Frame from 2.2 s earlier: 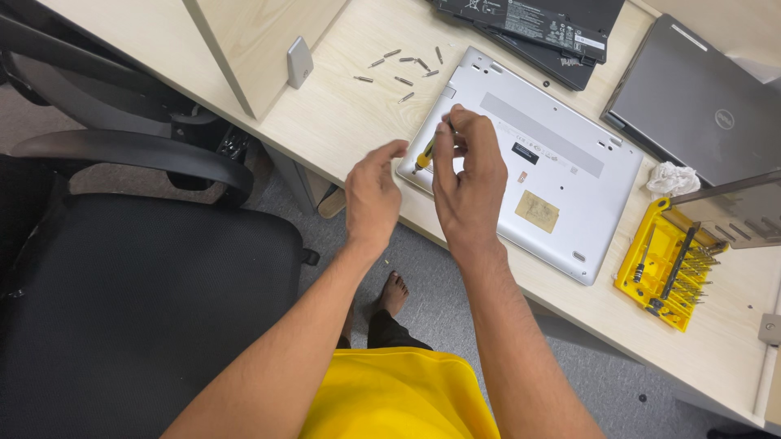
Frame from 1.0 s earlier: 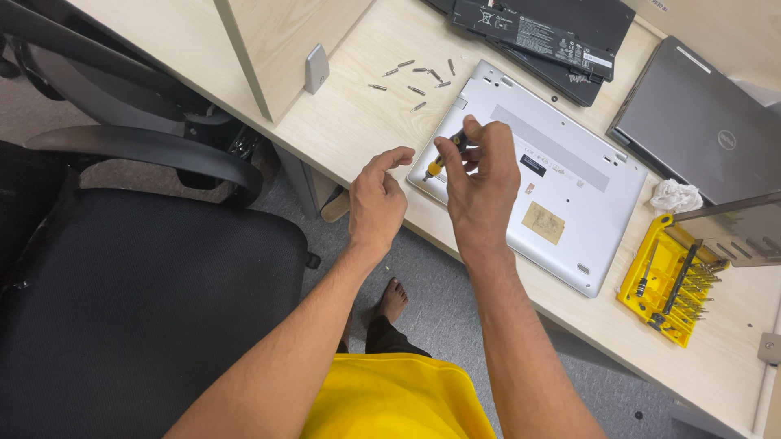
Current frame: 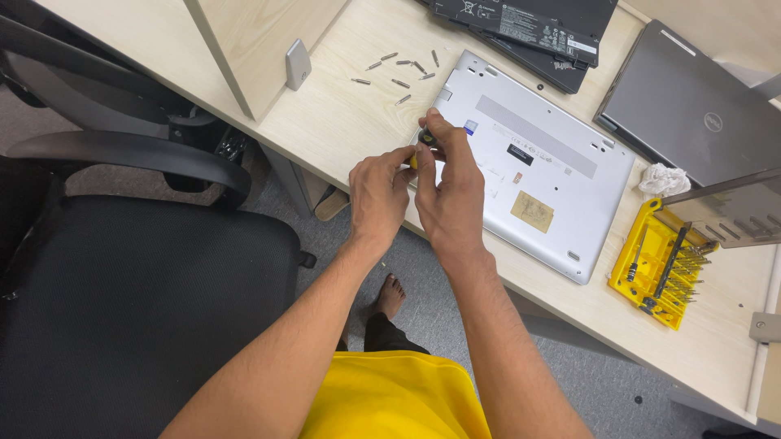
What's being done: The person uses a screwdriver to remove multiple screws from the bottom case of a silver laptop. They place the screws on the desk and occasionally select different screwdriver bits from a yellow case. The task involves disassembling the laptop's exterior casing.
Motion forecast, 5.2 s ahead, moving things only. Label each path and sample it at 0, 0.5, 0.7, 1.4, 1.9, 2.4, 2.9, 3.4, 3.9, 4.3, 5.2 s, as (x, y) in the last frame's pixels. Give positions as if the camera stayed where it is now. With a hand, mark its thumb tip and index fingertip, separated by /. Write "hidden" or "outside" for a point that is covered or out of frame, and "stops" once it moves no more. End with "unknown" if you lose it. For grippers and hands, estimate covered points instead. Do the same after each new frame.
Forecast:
yellow and black screwdriver: (422, 146) (439, 153) (434, 144) (436, 160) (456, 177) (516, 200) (463, 162) (456, 159) (457, 159) (455, 158) (442, 153)
small metal screwdriver bit: hidden hidden hidden hidden (412, 181) (462, 181) (419, 175) stops
left hand: (411, 167)/(414, 152) (427, 180)/(426, 155) (414, 171)/(423, 159) (411, 180)/(430, 163) (412, 183)/(419, 168) (403, 180)/(407, 170) stops
right hand: (418, 145)/(428, 124) (432, 146)/(460, 125) (425, 146)/(435, 124) (430, 161)/(443, 151) (463, 185)/(486, 175) (536, 209)/(568, 212) (473, 160)/(500, 148) (462, 157)/(486, 143) (464, 156)/(484, 143) (460, 155)/(478, 150) (445, 155)/(454, 136)

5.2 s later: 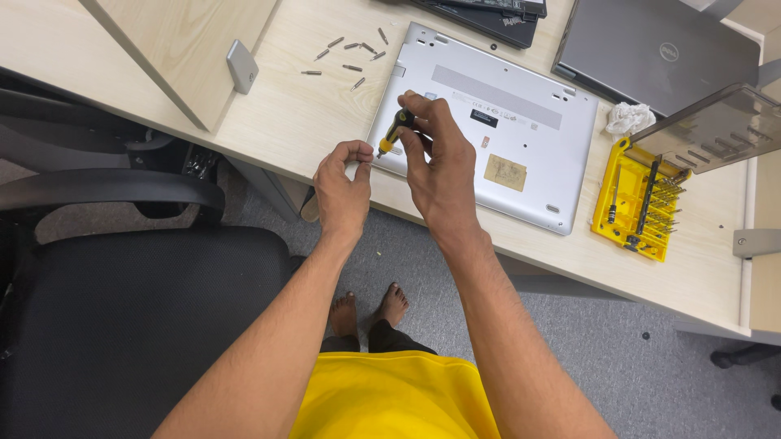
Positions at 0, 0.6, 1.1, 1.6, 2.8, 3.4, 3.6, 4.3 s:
yellow and black screwdriver: (397, 129) (389, 127) (386, 128) (391, 128) (424, 121) (422, 103) (417, 86) (479, 36)
small metal screwdriver bit: (378, 156) hidden hidden hidden hidden (367, 124) (363, 108) (342, 111)
left hand: (367, 164)/(369, 153) (364, 161)/(374, 140) (377, 156)/(378, 149) (379, 158)/(381, 148) (381, 165)/(382, 146) (365, 124)/(367, 124) (359, 111)/(360, 113) (339, 115)/(337, 107)
right hand: (400, 131)/(405, 110) (392, 123)/(396, 98) (382, 119)/(396, 101) (381, 118)/(399, 109) (428, 110)/(457, 94) (435, 87)/(461, 75) (431, 76)/(451, 60) (497, 27)/(518, 12)

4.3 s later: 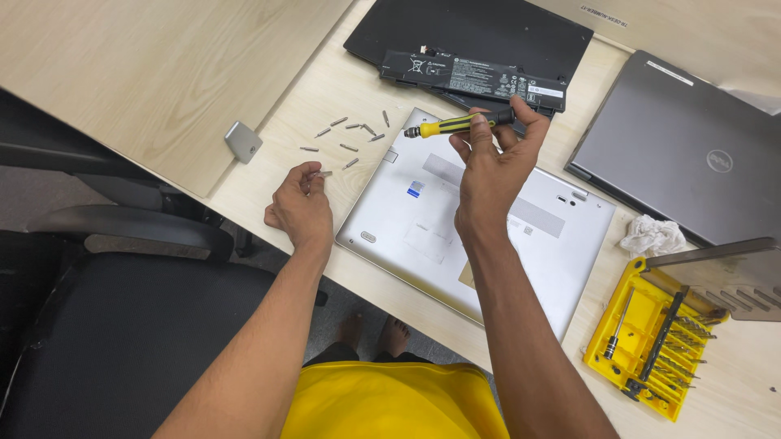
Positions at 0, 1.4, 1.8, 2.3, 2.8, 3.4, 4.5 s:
yellow and black screwdriver: (459, 123) (458, 120) (457, 119) (465, 124) (467, 128) (449, 127) (443, 144)
left hand: (320, 179)/(320, 170) (342, 133)/(340, 131) (341, 132)/(342, 127) (344, 128)/(340, 121) (381, 149)/(382, 146) (313, 129)/(319, 115) (363, 186)/(359, 166)
right hand: (478, 118)/(509, 101) (473, 116)/(507, 109) (472, 113)/(505, 108) (481, 117)/(513, 112) (484, 122)/(517, 118) (466, 119)/(497, 114) (459, 136)/(489, 129)

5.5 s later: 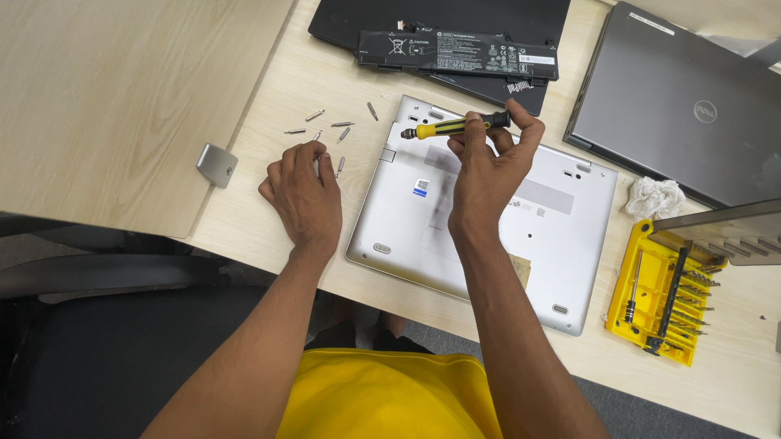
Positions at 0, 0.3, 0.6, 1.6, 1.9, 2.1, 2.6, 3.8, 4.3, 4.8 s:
yellow and black screwdriver: (455, 127) (453, 128) (455, 129) (454, 129) (450, 128) (447, 128) (445, 133) (463, 142) (457, 147) (424, 143)
small metal screwdriver bit: hidden hidden hidden hidden hidden hidden hidden (291, 128) (298, 145) (298, 138)
small metal screwdriver bit: (344, 134) (344, 134) (344, 134) (353, 144) (346, 154) stops
left hand: (327, 159)/(322, 154) (318, 161)/(311, 143) (320, 155)/(316, 140) (347, 149)/(343, 149) (315, 145)/(306, 137) (309, 139)/(309, 138) (310, 141)/(311, 142) (329, 165)/(329, 166) (298, 152)/(302, 152) (298, 135)/(307, 146)
right hand: (474, 117)/(503, 104) (471, 118)/(500, 105) (475, 120)/(503, 108) (472, 119)/(500, 107) (468, 119)/(498, 107) (466, 118)/(494, 106) (464, 123)/(492, 111) (481, 136)/(509, 122) (477, 138)/(504, 125) (441, 134)/(468, 118)

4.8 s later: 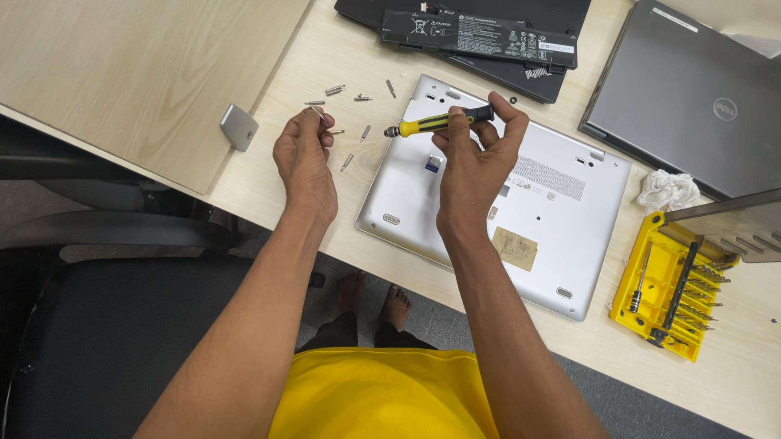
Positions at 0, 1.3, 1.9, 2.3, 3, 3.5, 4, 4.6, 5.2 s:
yellow and black screwdriver: (441, 122) (459, 115) (466, 117) (463, 116) (448, 149) (391, 206) (379, 212) (362, 219) (361, 224)
small metal screwdriver bit: (317, 112) (391, 119) (396, 111) (398, 109) (388, 184) (364, 239) (356, 242) (353, 244) (347, 247)
left hand: (318, 108)/(326, 119) (387, 123)/(392, 112) (396, 119)/(389, 95) (406, 120)/(402, 96) (358, 180)/(361, 166) (345, 229)/(353, 206) (344, 232)/(353, 210) (325, 224)/(345, 199) (321, 231)/(345, 200)
right hand: (457, 112)/(485, 99) (485, 113)/(513, 102) (494, 115)/(521, 108) (491, 121)/(516, 110) (460, 146)/(494, 104) (398, 202)/(406, 162) (387, 209)/(390, 168) (352, 217)/(362, 174) (351, 211)/(362, 179)

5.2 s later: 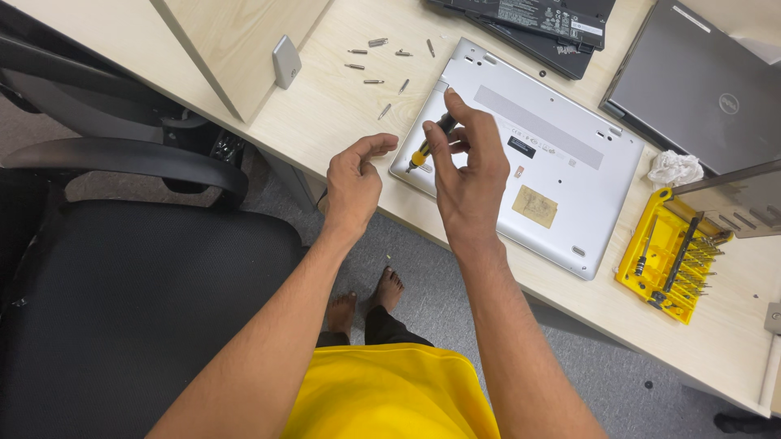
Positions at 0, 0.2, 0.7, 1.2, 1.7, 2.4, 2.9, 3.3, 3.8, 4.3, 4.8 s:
yellow and black screwdriver: (432, 140) (428, 138) (434, 143) (426, 141) (430, 141) (432, 142) (461, 136) (441, 138) (482, 140) (498, 134) (523, 140)
small metal screwdriver bit: (409, 169) (406, 169) (407, 169) (407, 169) (408, 170) (409, 171) (411, 164) (410, 166) (426, 159) (439, 149) (460, 150)
left hand: (368, 171)/(395, 143) (368, 168)/(395, 141) (374, 171)/(402, 146) (375, 169)/(402, 150) (376, 168)/(403, 150) (389, 168)/(408, 152) (396, 169)/(404, 156) (398, 171)/(406, 157) (400, 165)/(402, 155) (407, 167)/(407, 154) (404, 161)/(402, 153)
right hand: (425, 128)/(442, 97) (436, 133)/(443, 95) (424, 132)/(448, 106) (416, 136)/(434, 103) (441, 140)/(441, 108) (443, 140)/(446, 110) (473, 139)/(495, 107) (456, 134)/(461, 105) (494, 142)/(524, 112) (512, 137)/(546, 113) (537, 145)/(574, 121)

